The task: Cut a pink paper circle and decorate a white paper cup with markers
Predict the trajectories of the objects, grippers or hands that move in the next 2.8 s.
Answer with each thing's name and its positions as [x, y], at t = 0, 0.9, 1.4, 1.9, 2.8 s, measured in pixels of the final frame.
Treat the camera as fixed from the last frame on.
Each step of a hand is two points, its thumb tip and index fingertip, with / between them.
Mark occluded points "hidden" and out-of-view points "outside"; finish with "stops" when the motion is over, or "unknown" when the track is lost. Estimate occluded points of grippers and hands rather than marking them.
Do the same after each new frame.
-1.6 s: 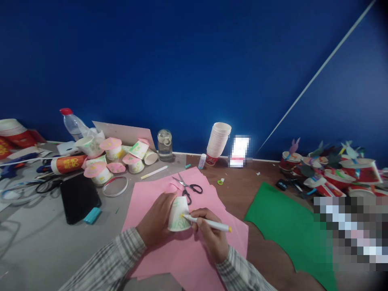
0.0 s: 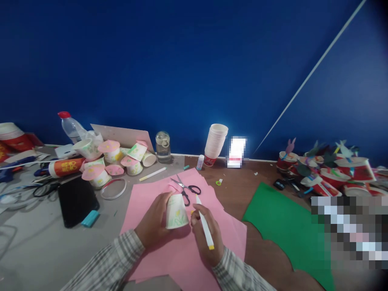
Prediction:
right hand: [195, 220]/[193, 208] [196, 225]/[186, 222] unknown

